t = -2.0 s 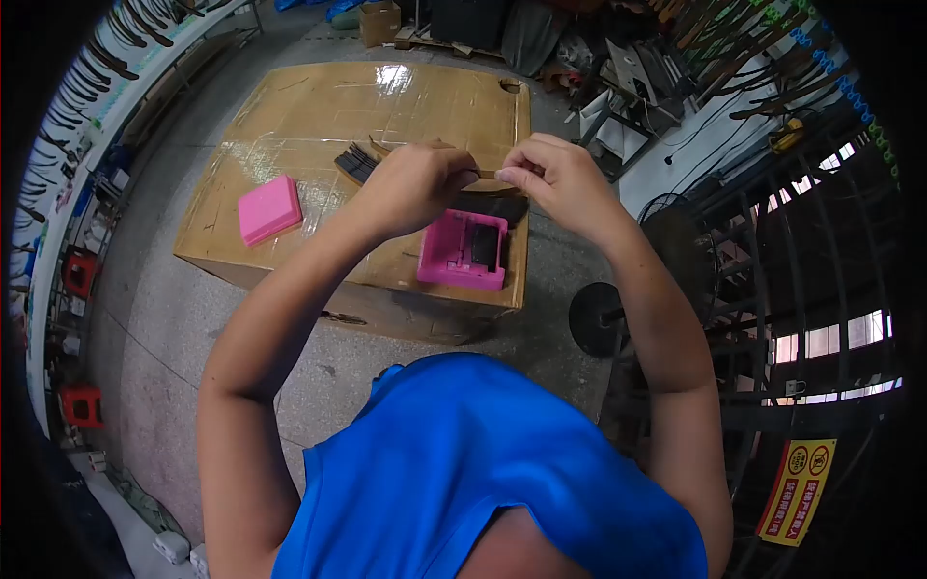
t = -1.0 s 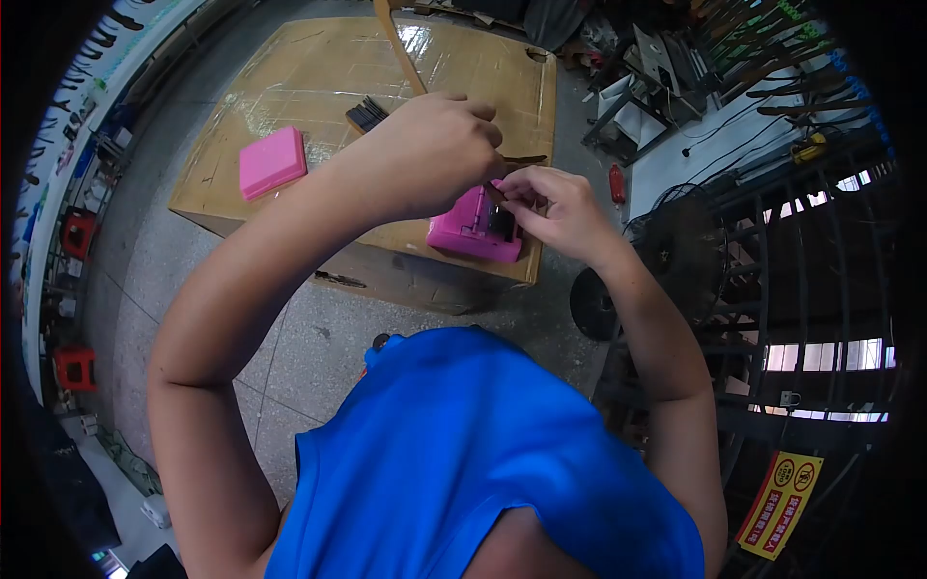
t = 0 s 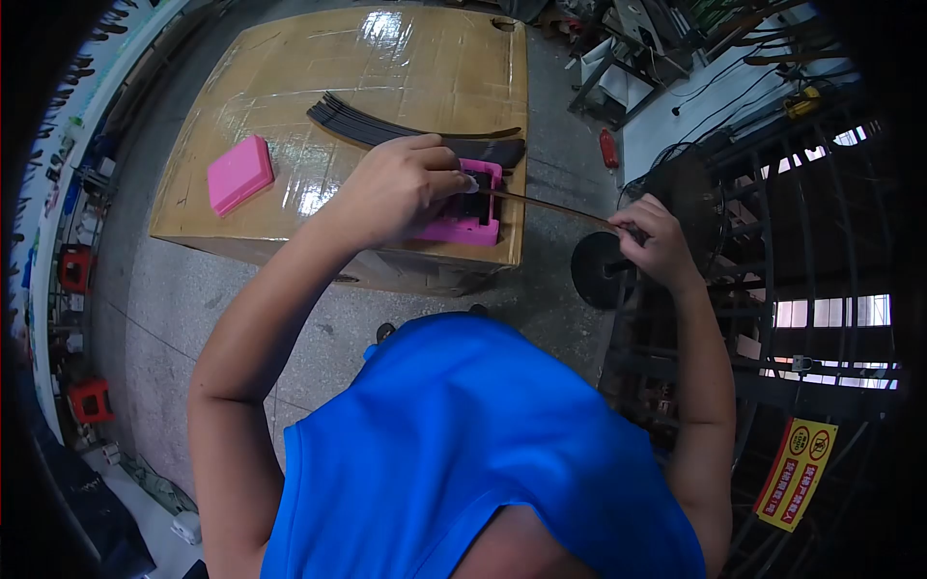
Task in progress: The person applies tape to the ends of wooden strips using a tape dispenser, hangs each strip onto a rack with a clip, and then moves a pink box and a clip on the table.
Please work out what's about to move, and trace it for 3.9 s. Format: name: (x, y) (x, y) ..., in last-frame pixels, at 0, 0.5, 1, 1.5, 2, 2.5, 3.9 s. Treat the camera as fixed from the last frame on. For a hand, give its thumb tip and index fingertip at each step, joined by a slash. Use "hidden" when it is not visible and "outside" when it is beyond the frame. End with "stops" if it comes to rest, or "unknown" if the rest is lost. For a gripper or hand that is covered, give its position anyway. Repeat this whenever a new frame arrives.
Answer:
brown strip: (500, 194) (592, 187) (787, 159) (854, 118) hidden hidden hidden
left hand: (437, 201)/(460, 181) (474, 192)/(495, 180) (629, 170)/(651, 160) unknown
right hand: (623, 236)/(616, 226) (712, 207)/(708, 196) unknown

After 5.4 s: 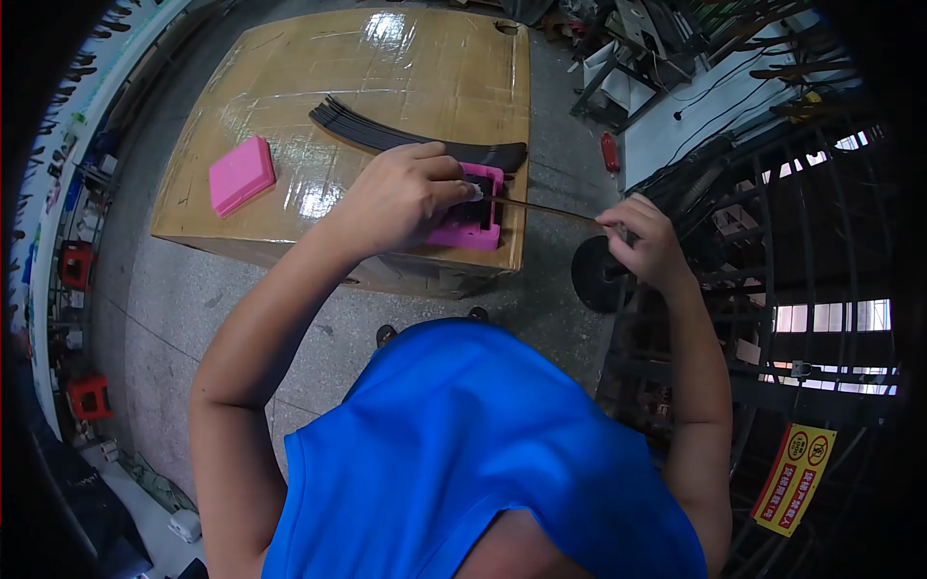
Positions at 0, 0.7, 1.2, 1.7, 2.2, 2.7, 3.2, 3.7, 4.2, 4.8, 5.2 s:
brown strip: (500, 200) (607, 182) (746, 99) hidden hidden hidden hidden hidden hidden hidden hidden
large taped cardboard box: (350, 145) (350, 145) (350, 145) (350, 145) (350, 145) (350, 145) (336, 124) (347, 125) (346, 124) (357, 129) (361, 134)
left hand: (441, 209)/(464, 190) (488, 196)/(507, 183) (559, 171)/(574, 150) unknown
right hand: (612, 235)/(605, 223) (738, 203)/(740, 184) unknown

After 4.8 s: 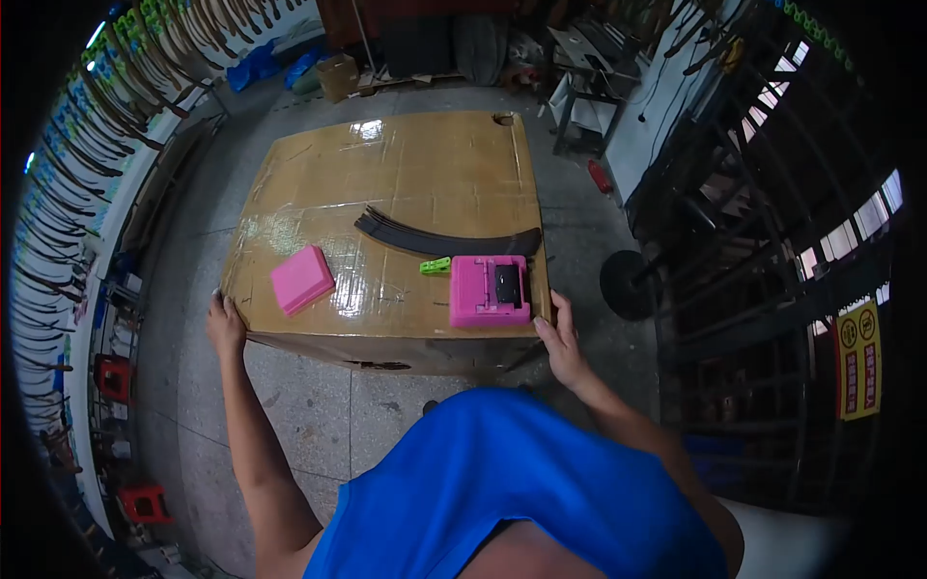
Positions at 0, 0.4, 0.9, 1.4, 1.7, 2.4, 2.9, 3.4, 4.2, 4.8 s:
brown strip: hidden hidden hidden (473, 236) (500, 231) (438, 189) (409, 248) (419, 265) (578, 267) (631, 112)
left hand: (226, 297)/(215, 290) (285, 265)/(276, 244) (431, 271)/(431, 244) (455, 244)/(464, 225) (483, 238)/(485, 226) (486, 259)/(490, 257) (474, 283)/(488, 272) (485, 290)/(502, 276) (501, 280)/(517, 270) (507, 226)/(515, 200)
right hand: (538, 321)/(546, 292) (548, 317)/(560, 275) (539, 247)/(534, 219) (524, 234)/(533, 228) (535, 234)/(537, 226) (514, 280)/(506, 264) (534, 280)/(520, 271) (555, 281)/(541, 276) (696, 259)/(691, 252) (701, 0)/outside

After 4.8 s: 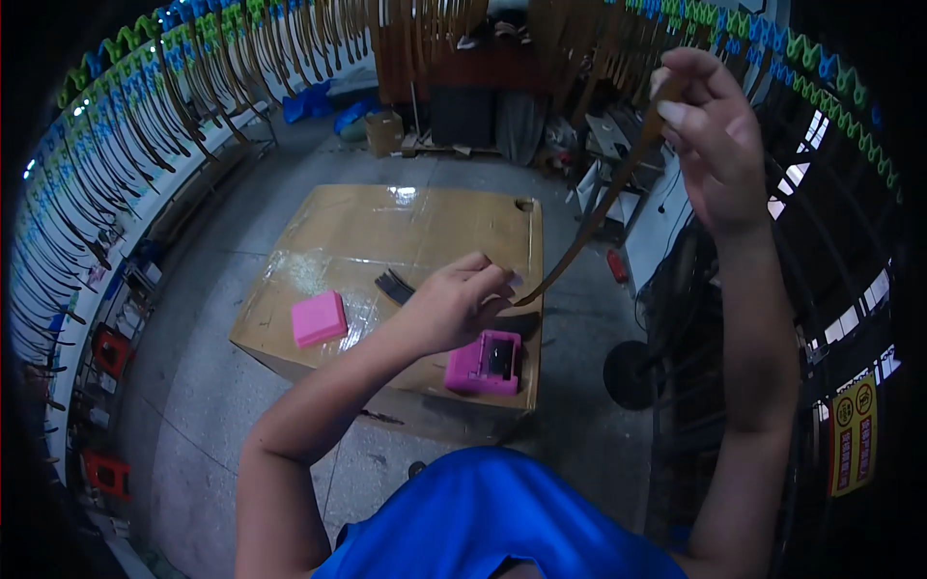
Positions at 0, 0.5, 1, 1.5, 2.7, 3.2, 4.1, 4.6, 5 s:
brown strip: (601, 210) (414, 35) (381, 33) hidden hidden hidden hidden hidden hidden
brown strip: hidden hidden hidden hidden hidden hidden (454, 304) (417, 282) (439, 266)
left hand: (498, 302)/(507, 280) outside outside outside (426, 329)/(419, 330) (438, 337)/(432, 330) (441, 313)/(437, 305) (468, 331)/(479, 323) (477, 331)/(483, 328)
right hand: (669, 105)/(654, 51) outside outside (435, 44)/(441, 10) (500, 395)/(517, 331) (499, 397)/(522, 333) (515, 305)/(526, 301) (515, 343)/(512, 332) (505, 350)/(500, 336)

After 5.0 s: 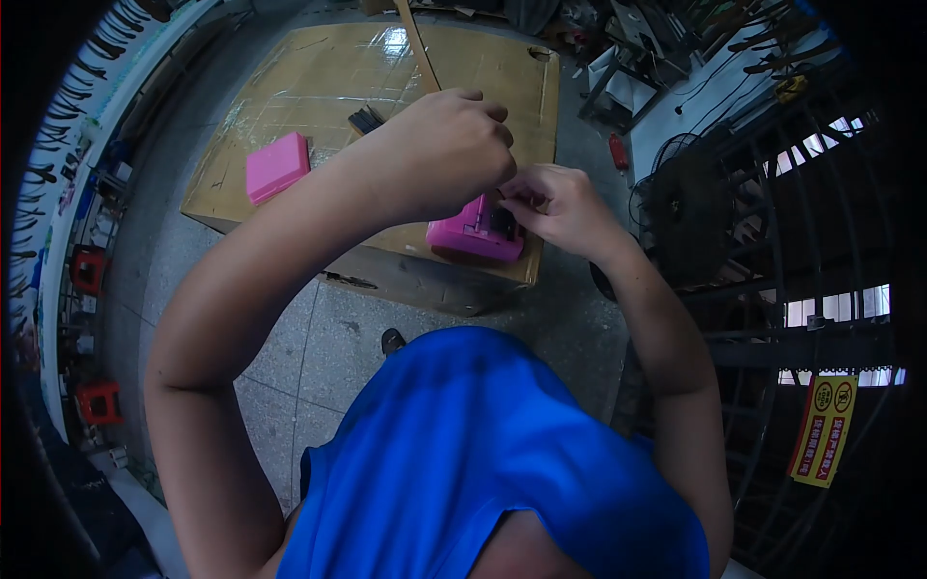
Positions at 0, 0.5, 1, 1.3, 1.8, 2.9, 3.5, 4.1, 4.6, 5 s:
brown strip: (433, 88) (426, 92) (401, 157) (412, 160) (542, 217) hidden hidden hidden hidden hidden
left hand: (478, 173)/(486, 171) (474, 177)/(482, 174) (473, 211)/(497, 196) (477, 212)/(498, 198) (484, 208)/(507, 199) (189, 14)/outside unknown
right hand: (509, 206)/(505, 187) (515, 207)/(508, 190) (545, 219)/(532, 209) (566, 230)/(555, 219) (656, 266)/(655, 259) unknown

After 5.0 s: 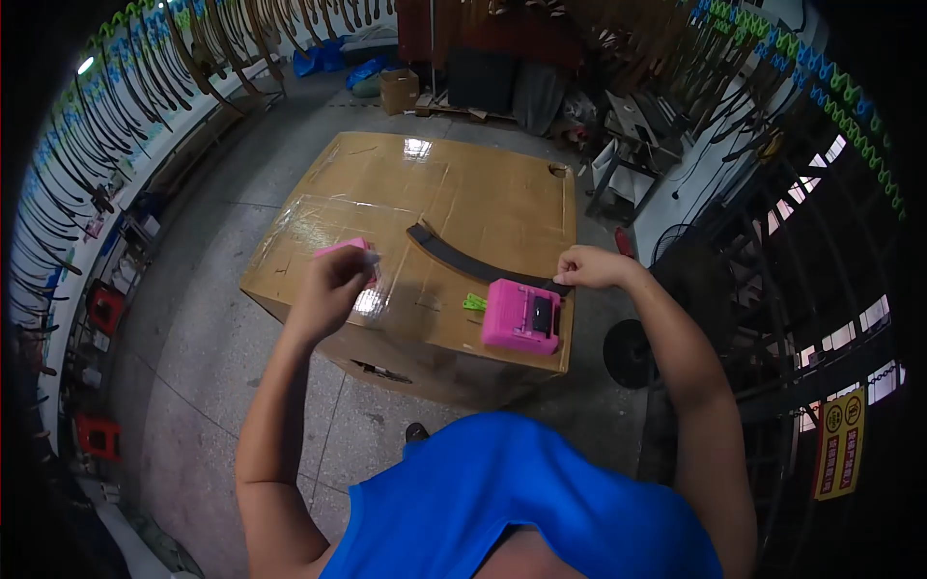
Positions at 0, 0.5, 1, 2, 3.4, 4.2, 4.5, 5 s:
brown strip: (485, 265) (544, 269) (483, 221) (465, 275) (665, 242) outside outside outside
left hand: (368, 269)/(371, 261) (528, 273)/(533, 264) (523, 290)/(526, 287) (520, 323)/(537, 310) (560, 304)/(574, 286) unknown
right hand: (556, 282)/(563, 278) (576, 274)/(576, 265) (549, 311)/(544, 297) (575, 322)/(565, 316) (753, 179)/(757, 143) unknown

